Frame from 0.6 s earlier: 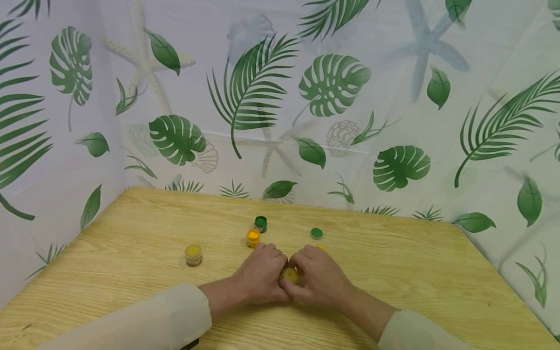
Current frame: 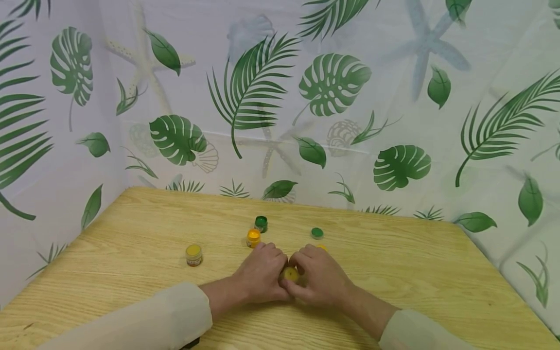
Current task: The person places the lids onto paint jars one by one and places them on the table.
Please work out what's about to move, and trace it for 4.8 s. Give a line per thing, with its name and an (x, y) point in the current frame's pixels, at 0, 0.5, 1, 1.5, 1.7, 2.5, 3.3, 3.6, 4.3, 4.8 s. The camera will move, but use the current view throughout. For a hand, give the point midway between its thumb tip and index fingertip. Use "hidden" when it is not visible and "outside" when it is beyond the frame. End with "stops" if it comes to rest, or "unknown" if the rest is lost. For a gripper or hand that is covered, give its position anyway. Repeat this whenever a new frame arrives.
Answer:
small paint jar with yellow lid: (291, 274) (293, 273) (304, 266) hidden hidden hidden hidden hidden (367, 250) (367, 250)
small orange paint jar: (254, 238) (254, 238) (254, 238) (254, 238) (254, 238) (255, 238) (262, 246) (262, 246) (267, 250) (293, 263)
left hand: (296, 274) (294, 273) (286, 267) (267, 258) (261, 250) (264, 238) (270, 242) (271, 242) (274, 247) (297, 260)
right hand: (296, 268) (299, 265) (313, 261) (318, 260) (320, 258) (331, 248) (350, 235) (334, 238) (324, 242) (330, 244)

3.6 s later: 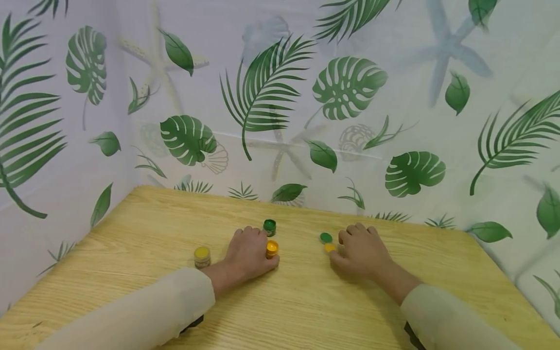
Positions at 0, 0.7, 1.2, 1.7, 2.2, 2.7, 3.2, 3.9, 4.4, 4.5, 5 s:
small orange paint jar: (271, 250) (276, 254) (303, 269) (305, 275) (300, 273) stops
orange jar lid: (330, 249) (326, 252) (331, 254) (326, 257) (306, 263) (305, 268) (304, 268) (304, 270) (303, 265) stops
left hand: (279, 246) (283, 251) (306, 265) (308, 269) (302, 267) stops
right hand: (344, 244) (333, 247) (339, 250) (333, 254) (314, 259) stops

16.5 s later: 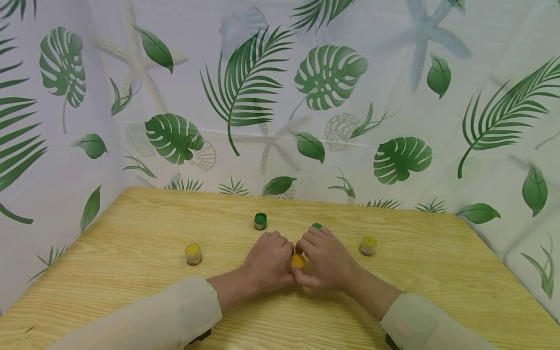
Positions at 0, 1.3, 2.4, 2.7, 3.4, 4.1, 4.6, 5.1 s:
small green paint jar: (261, 222) (261, 222) (261, 222) (260, 224) (271, 230) (276, 233) stops
left hand: (301, 258) (297, 264) (269, 221) (267, 223) (278, 228) (282, 230) stops
right hand: (304, 254) (307, 258) (315, 255) (314, 255) (320, 250) (331, 244) (332, 237) (323, 227)

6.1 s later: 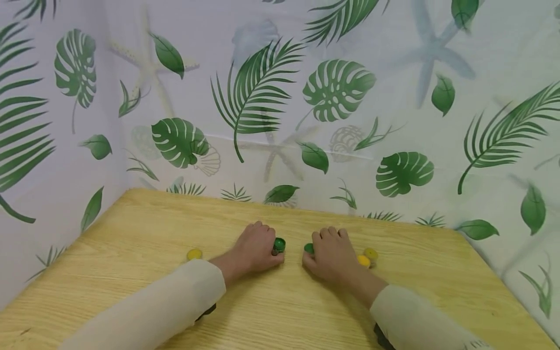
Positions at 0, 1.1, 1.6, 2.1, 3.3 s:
small green paint jar: (278, 246) (283, 261) (290, 282) stops
green jar lid: (310, 249) (308, 274) (308, 269) (296, 275) (295, 275)
left hand: (284, 243) (287, 259) (296, 277) stops
right hand: (319, 244) (318, 267) (315, 263) (305, 267) (305, 267)

